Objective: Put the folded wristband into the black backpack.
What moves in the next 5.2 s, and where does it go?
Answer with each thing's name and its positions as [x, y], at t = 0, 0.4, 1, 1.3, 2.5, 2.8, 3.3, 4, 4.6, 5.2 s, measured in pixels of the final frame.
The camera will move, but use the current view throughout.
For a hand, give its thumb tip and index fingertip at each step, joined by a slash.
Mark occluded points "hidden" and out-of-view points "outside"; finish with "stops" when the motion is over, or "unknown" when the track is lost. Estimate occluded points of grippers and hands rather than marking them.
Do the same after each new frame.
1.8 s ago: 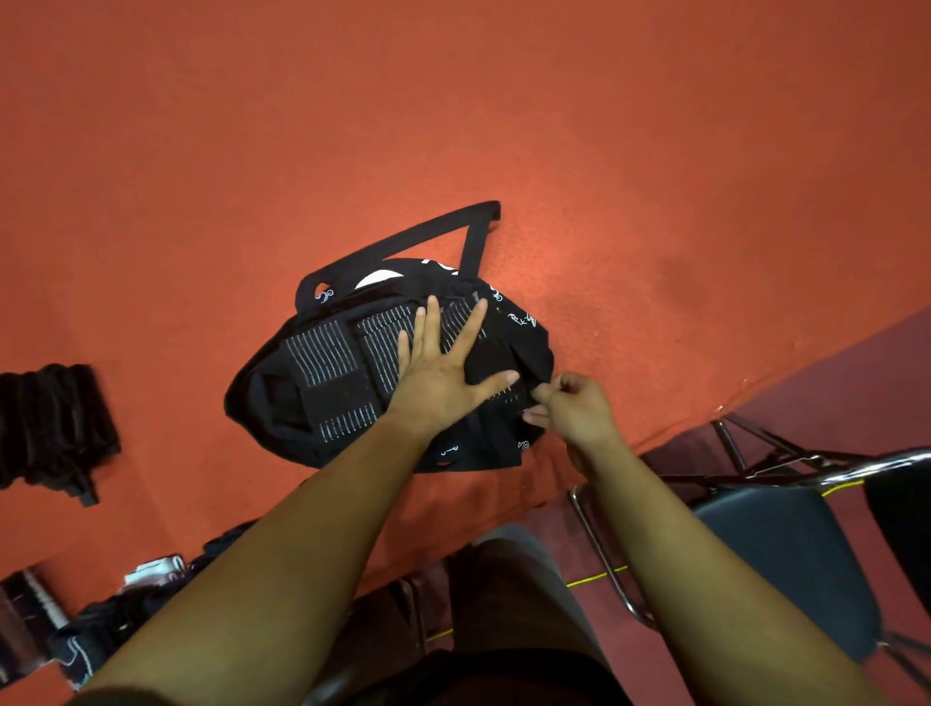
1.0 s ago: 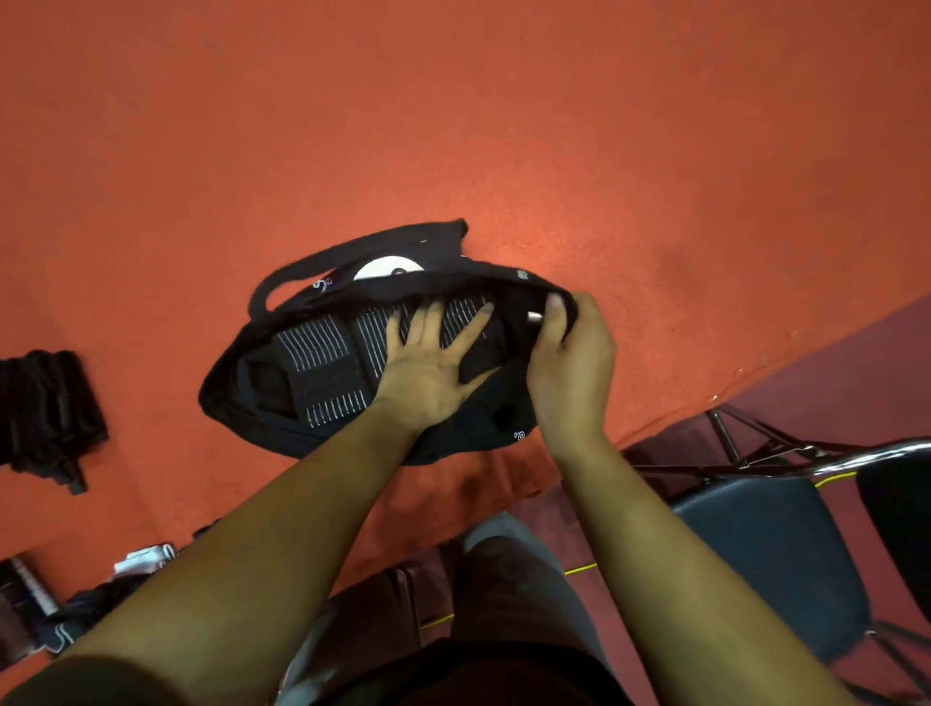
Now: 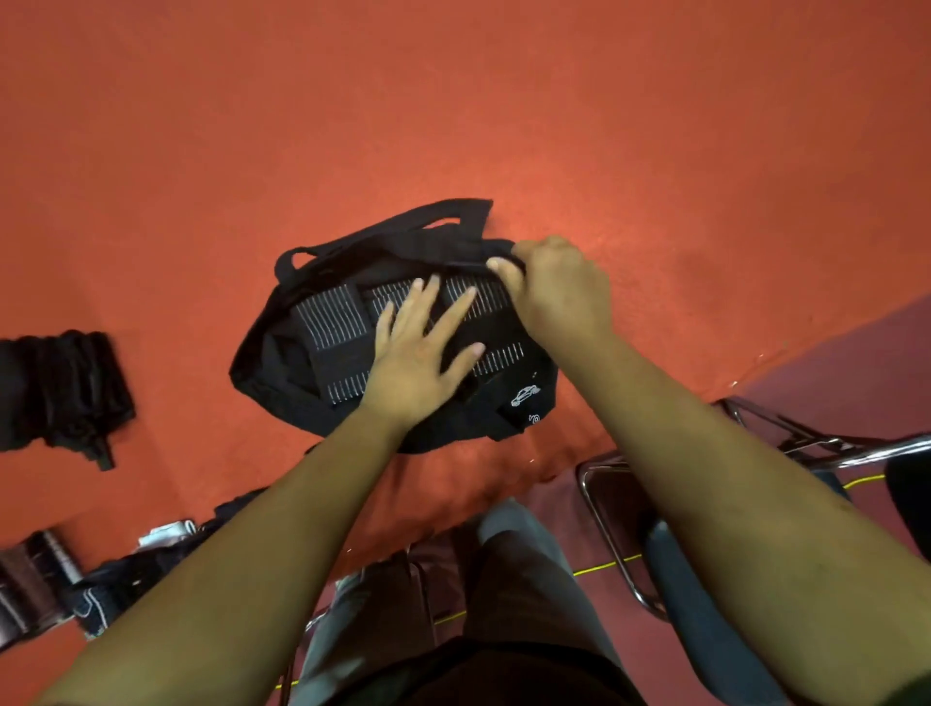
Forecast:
black fabric bag: [396, 342] [411, 322] [461, 313] [461, 313] [461, 313] [461, 313] [453, 323] [434, 329] [433, 330] [428, 336]
black striped wristband stack: [61, 393] [61, 393] [61, 393] [61, 393] [126, 415] [305, 396] [340, 337] [306, 349] [313, 370] [310, 371]
left hand: [480, 347]/[468, 292] [477, 369]/[477, 320] outside outside [41, 419]/[90, 411] [214, 393]/[249, 380] [271, 358]/[274, 349] [222, 340]/[234, 337] [234, 364]/[231, 371] [235, 448]/[237, 437]
right hand: [495, 254]/[511, 248] [514, 259]/[532, 235] [118, 376]/[147, 359] outside/[54, 381] [49, 436]/[112, 406] [243, 431]/[281, 389] [309, 353]/[328, 329] [276, 359]/[301, 334] [266, 377]/[333, 340] [289, 409]/[345, 339]

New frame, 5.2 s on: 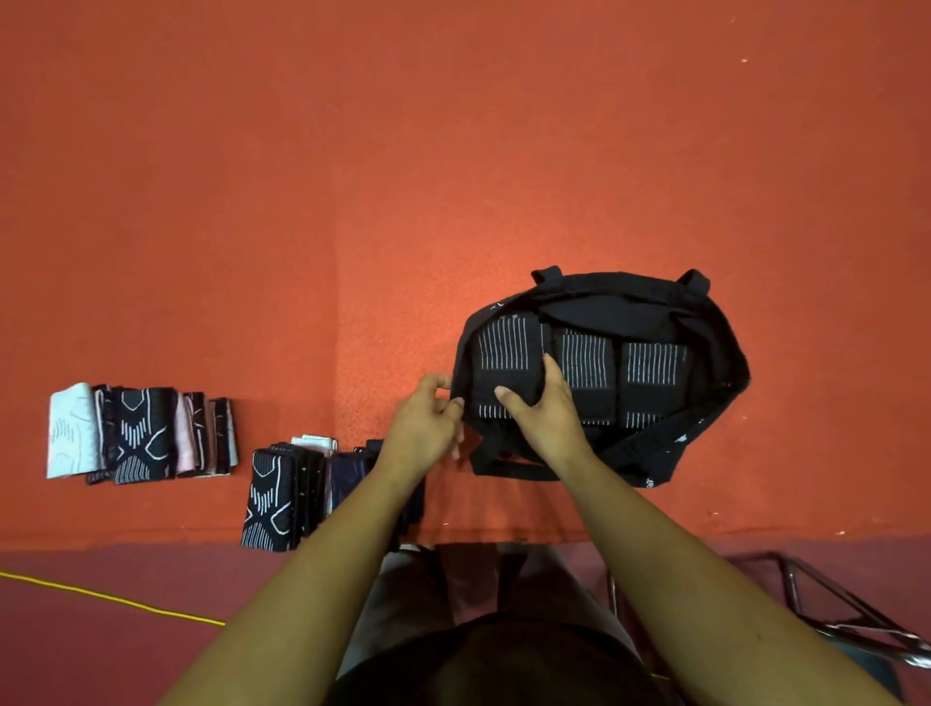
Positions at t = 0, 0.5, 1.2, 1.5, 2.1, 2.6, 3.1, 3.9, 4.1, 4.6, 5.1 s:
black striped wristband stack: [509, 367] [529, 364] stops
navy purple wristband stack: [356, 477] [356, 477] [367, 487] [375, 486] [360, 455] [522, 371] [587, 361] [609, 361] stops
left hand: [456, 399]/[458, 392] [354, 402]/[361, 413] [345, 483]/[349, 462] [370, 462]/[368, 465] [353, 425]/[374, 417] [500, 313]/[512, 316] [490, 338]/[451, 319] [509, 338]/[517, 342] [503, 333]/[513, 342] [475, 310]/[486, 313] [456, 303]/[473, 306]
right hand: [497, 388]/[545, 355] [474, 398]/[493, 364] [365, 500]/[381, 481] [373, 484]/[393, 473] [360, 444]/[378, 432] [521, 353]/[529, 329] [584, 351]/[589, 342] [532, 370]/[566, 316] [543, 373]/[574, 330] [550, 356]/[588, 318] [521, 385]/[560, 335]

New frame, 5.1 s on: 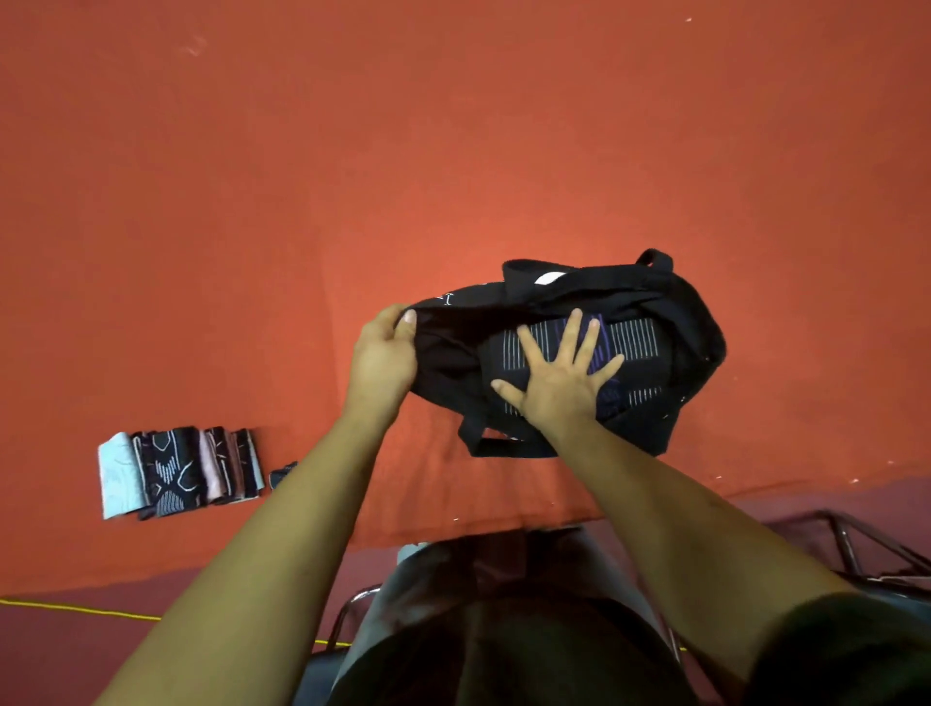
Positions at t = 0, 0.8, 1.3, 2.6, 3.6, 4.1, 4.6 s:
black fabric bag: [567, 357] [567, 366] [566, 365] [547, 367] [547, 367] [547, 367] [537, 367]
black white-patterned wristband stack: [282, 475] [282, 475] [282, 475] [306, 499] [414, 349] [607, 377] [595, 347]
left hand: [407, 313]/[426, 313] [457, 333]/[467, 353] [434, 354]/[463, 363] [289, 472]/[309, 476] [375, 317]/[392, 313] [624, 356]/[602, 346] [620, 327]/[605, 334]
right hand: [494, 378]/[527, 325] [493, 371]/[511, 322] [513, 353]/[541, 318] [288, 485]/[300, 475] [376, 330]/[410, 293] [624, 343]/[630, 340] [687, 372]/[693, 373]

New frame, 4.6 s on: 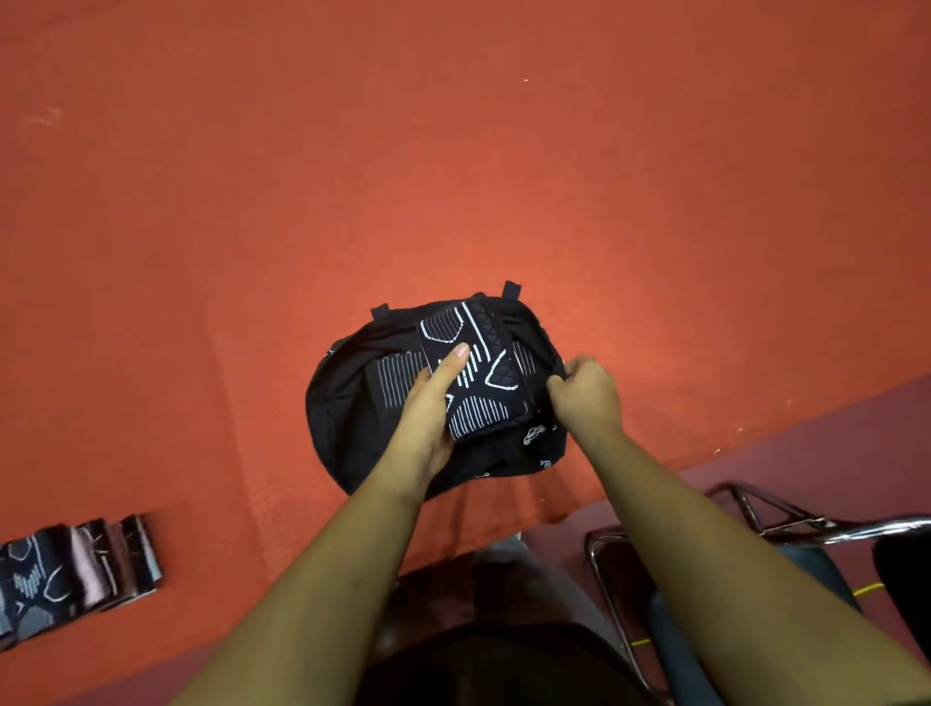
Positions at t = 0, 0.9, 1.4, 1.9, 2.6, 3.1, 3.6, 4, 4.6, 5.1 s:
black fabric bag: [429, 396] [439, 388] [442, 392] [447, 390] [443, 394] [444, 400] [458, 393] [489, 387] stops
black white-patterned wristband stack: [474, 370] [531, 367] [534, 379] [521, 380] stops
black patterned and pink wristband stack: [51, 578] [51, 578] [51, 578] [51, 578] [51, 578] [51, 578] [51, 578] [51, 578] [51, 578] [73, 568]
left hand: [478, 349]/[479, 356] [537, 347]/[517, 358] [522, 367]/[534, 332] [540, 398]/[533, 344] [536, 406]/[525, 352] [529, 402]/[513, 351] [450, 409]/[443, 377] [62, 526]/[52, 504] outside [33, 549]/[76, 551]
right hand: [556, 380]/[563, 379] [579, 351]/[574, 369] [567, 355]/[561, 370] [579, 355]/[576, 363] [584, 336]/[577, 346] [567, 368]/[566, 387] [526, 377]/[544, 346] [195, 448]/[210, 420] outside/[60, 580] [34, 563]/[58, 555]

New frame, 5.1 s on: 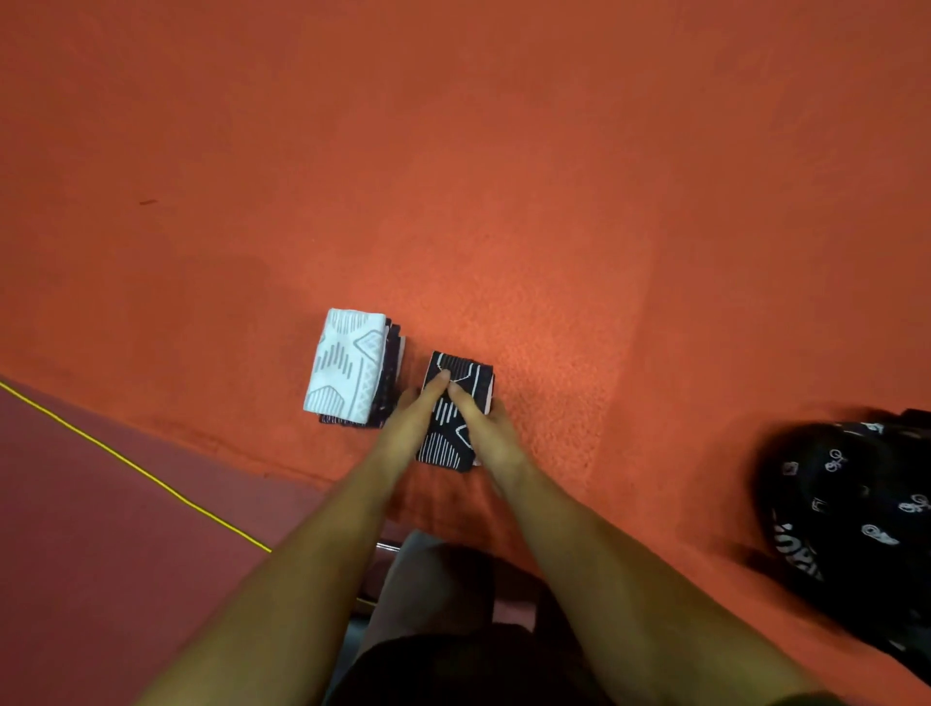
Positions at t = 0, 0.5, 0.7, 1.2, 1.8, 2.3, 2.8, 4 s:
black patterned and pink wristband stack: [455, 410] [492, 422] [554, 446] outside outside outside outside outside
left hand: [449, 370]/[442, 384] [500, 381]/[489, 387] [575, 415]/[573, 416] outside outside outside outside outside
right hand: [447, 386]/[448, 385] [494, 407]/[488, 395] [570, 434]/[554, 414] outside outside outside outside outside

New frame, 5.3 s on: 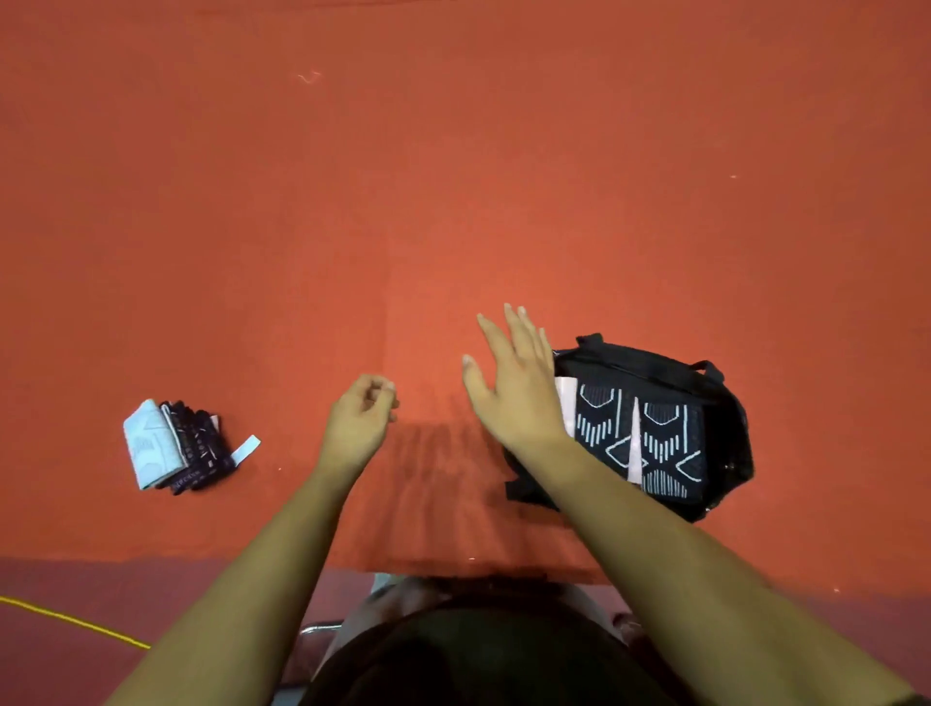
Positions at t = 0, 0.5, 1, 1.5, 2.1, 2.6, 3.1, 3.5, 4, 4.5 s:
white-topped wristband stack: [163, 444] [163, 444] [154, 445] [168, 433] [388, 341] [700, 398] [748, 425] [773, 421] [741, 438] [674, 435]
black geometric folded wristband: hidden hidden hidden hidden hidden [617, 402] [635, 410] [636, 405] [602, 430] [600, 440]
left hand: [388, 387]/[394, 395] [76, 445]/[73, 450] [129, 418]/[168, 424] [151, 411]/[181, 413] [318, 297]/[360, 326] [637, 363]/[610, 370] [632, 382]/[627, 383] [649, 390]/[623, 371] [617, 409]/[597, 397] [609, 420]/[598, 410]
right hand: [469, 357]/[482, 317] [182, 426]/[219, 419] [135, 425]/[169, 429] [146, 420]/[168, 419] [389, 322]/[391, 323] [730, 391]/[672, 386] [771, 405]/[702, 392] [778, 407]/[729, 391] [747, 440]/[762, 426] [688, 437]/[696, 427]

